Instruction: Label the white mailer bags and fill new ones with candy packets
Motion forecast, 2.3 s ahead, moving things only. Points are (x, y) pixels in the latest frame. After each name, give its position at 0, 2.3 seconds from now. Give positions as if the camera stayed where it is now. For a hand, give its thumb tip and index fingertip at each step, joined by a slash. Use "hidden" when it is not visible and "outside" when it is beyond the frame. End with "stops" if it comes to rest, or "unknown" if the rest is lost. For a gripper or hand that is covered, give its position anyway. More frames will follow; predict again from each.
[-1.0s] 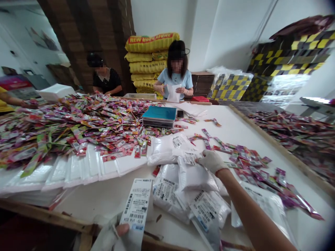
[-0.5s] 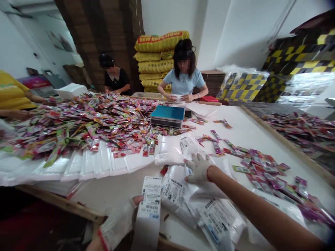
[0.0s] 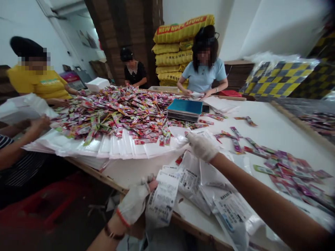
strip of shipping labels: (162, 199) (163, 208)
labeled white mailer bag: (184, 138) (193, 161)
left hand: (161, 183)/(157, 186) (157, 215)/(155, 200)
right hand: (190, 145)/(184, 138) (190, 175)/(193, 156)

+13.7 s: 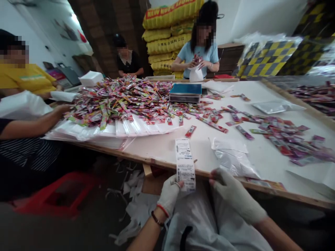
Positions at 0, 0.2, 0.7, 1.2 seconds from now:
strip of shipping labels: (185, 165) (189, 173) (196, 159) (185, 163)
left hand: (186, 181)/(186, 177) (188, 179)/(193, 177) (202, 163)/(204, 163) (175, 152)/(176, 149)
right hand: (205, 175)/(209, 173) (194, 169)/(201, 167) (198, 177)/(200, 177) (278, 139)/(276, 141)

